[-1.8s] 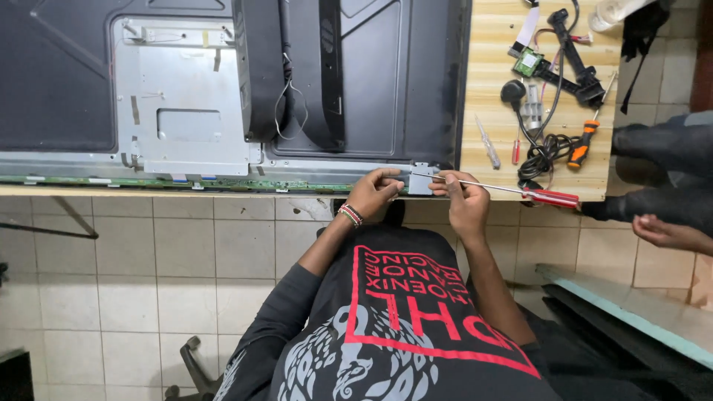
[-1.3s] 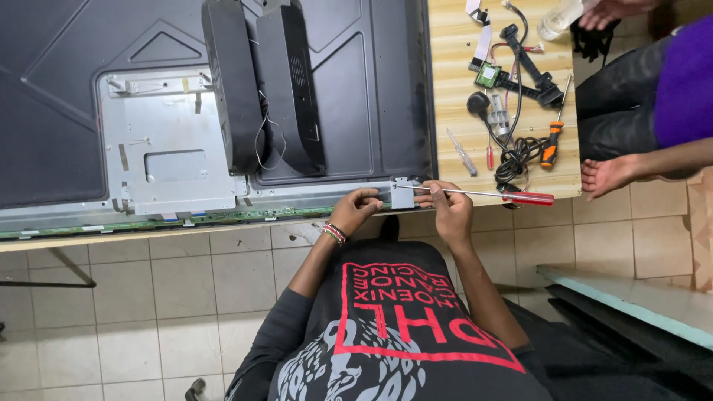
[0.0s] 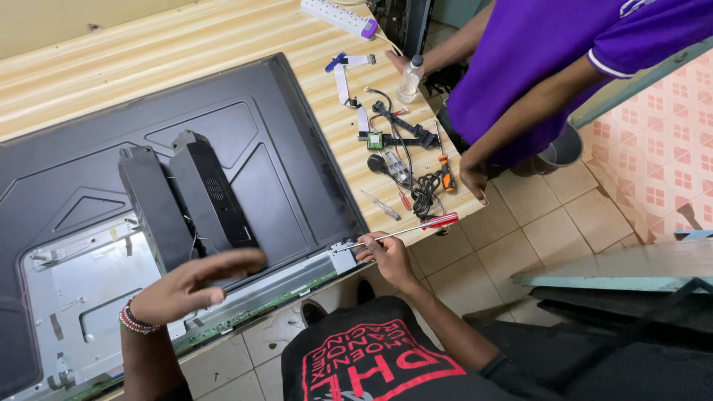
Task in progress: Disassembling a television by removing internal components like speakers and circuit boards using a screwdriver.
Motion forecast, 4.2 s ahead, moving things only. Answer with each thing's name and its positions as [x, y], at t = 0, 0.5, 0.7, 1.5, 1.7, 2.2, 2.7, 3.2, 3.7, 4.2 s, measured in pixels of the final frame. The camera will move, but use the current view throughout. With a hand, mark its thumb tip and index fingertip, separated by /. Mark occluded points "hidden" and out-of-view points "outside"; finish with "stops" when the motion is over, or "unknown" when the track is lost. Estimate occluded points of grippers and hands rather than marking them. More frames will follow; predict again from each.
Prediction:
left hand: [229, 278]/[249, 235] [215, 235]/[217, 212] [213, 237]/[217, 214] [286, 291]/[294, 266] [255, 278]/[276, 234] [164, 183]/[110, 171] [163, 193]/[121, 181] [170, 202]/[158, 181] [301, 317]/[336, 295] [297, 307]/[329, 286]

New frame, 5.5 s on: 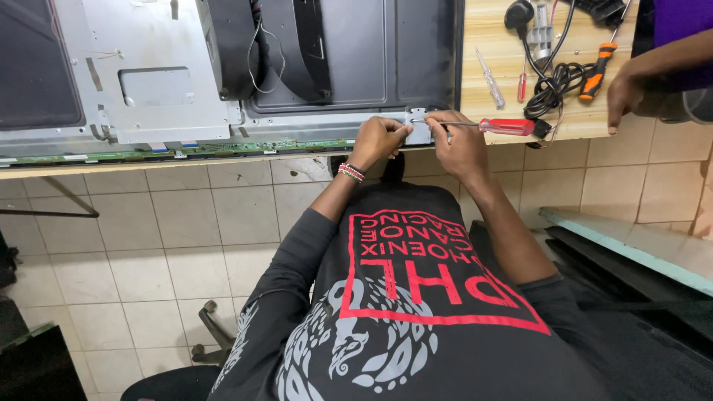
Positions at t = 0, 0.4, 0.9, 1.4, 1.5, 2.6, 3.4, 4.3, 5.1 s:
long red-handled screwdriver: [477, 125] [450, 113] [457, 119] [447, 111] [451, 107] [446, 123] [455, 134] [432, 137] [423, 125]
left hand: [408, 130]/[406, 138] [404, 127]/[403, 130] [442, 124]/[450, 110] [442, 115]/[447, 112] [441, 114]/[445, 113] [447, 133]/[458, 123] [443, 129]/[464, 132] [429, 133]/[437, 130] [427, 121]/[431, 118]
right hand: [429, 120]/[424, 117] [414, 120]/[423, 122] [422, 121]/[427, 130] [431, 120]/[435, 134] [432, 120]/[437, 131] [458, 128]/[504, 131] [483, 141]/[473, 142] [421, 147]/[429, 137] [446, 111]/[430, 99]

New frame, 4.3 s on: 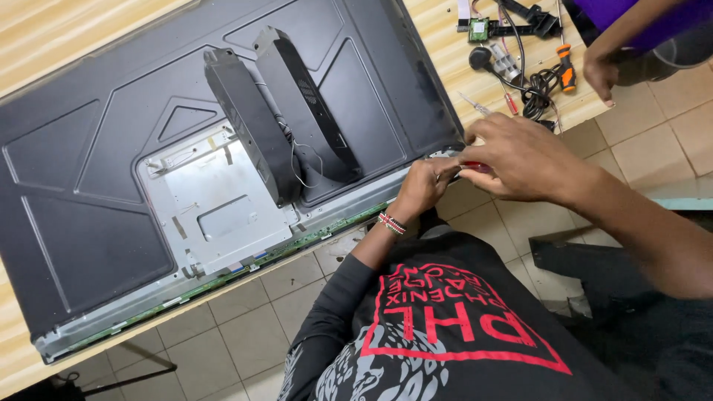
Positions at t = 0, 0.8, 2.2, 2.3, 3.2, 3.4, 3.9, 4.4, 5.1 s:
long red-handled screwdriver: [466, 166] [453, 161] [635, 111] [590, 127] [544, 191] [540, 189] [541, 183] [556, 148] [510, 144]
left hand: [459, 166]/[465, 161] [452, 159]/[454, 156] [487, 91]/[485, 98] [475, 117]/[474, 120] [434, 176]/[437, 180] [425, 190]/[427, 190] [436, 199]/[436, 190] [450, 191]/[446, 191] [439, 170]/[438, 181]
right hand: [463, 174]/[465, 164] [471, 139]/[454, 137] [579, 97]/[562, 101] [556, 104]/[540, 108] [517, 182]/[499, 183] [499, 187]/[486, 190] [488, 187]/[477, 187] [501, 151]/[495, 153] [470, 149]/[470, 151]

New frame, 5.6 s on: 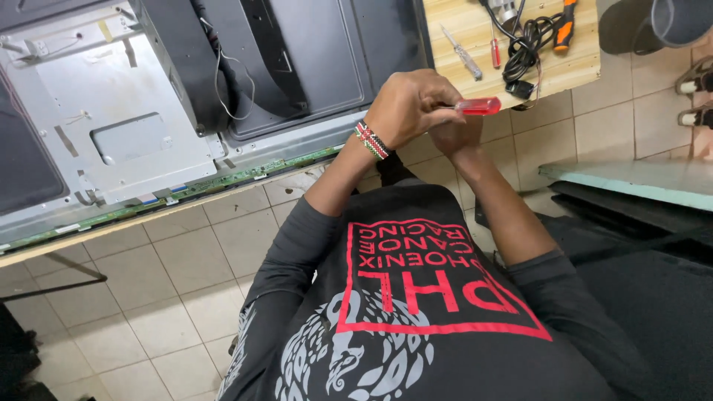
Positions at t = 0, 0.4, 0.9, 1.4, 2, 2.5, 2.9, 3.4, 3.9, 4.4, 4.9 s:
long red-handled screwdriver: [459, 107] [456, 100] [458, 108] [449, 117] [457, 95] [439, 105] [439, 105] [440, 104] [440, 104] hidden hidden
left hand: [467, 122]/[461, 106] [456, 110]/[467, 102] [417, 114]/[418, 100] [412, 113]/[412, 108] [414, 111]/[413, 104] [435, 107]/[440, 108] [430, 104]/[424, 116] [441, 109]/[443, 112] [433, 105]/[436, 110] [426, 113]/[427, 121] [419, 140]/[411, 136]
right hand: [430, 96]/[438, 104] [438, 113]/[438, 115] [474, 118]/[473, 106] [462, 118]/[482, 112] [467, 98]/[505, 91] [445, 107]/[466, 80] [470, 107]/[464, 93] [458, 111]/[460, 96] [451, 100]/[478, 90] [448, 123]/[472, 108] [445, 178]/[428, 174]

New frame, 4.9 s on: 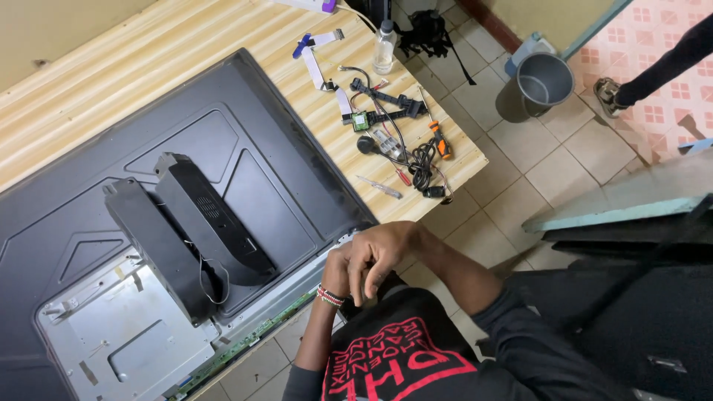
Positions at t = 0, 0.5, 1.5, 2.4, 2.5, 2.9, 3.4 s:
long red-handled screwdriver: hidden hidden [353, 252] [379, 191] [375, 197] [349, 165] [347, 168]
left hand: [364, 264]/[361, 261] [356, 254]/[354, 257] [353, 249]/[349, 242] [350, 242]/[347, 251] [343, 249]/[343, 253] [350, 259]/[353, 256] [345, 252]/[355, 267]
right hand: [360, 299]/[348, 300] [332, 247]/[321, 246] [343, 243]/[339, 240] [389, 204]/[380, 197] [378, 200]/[370, 191] [356, 181]/[349, 176] [364, 239]/[370, 246]

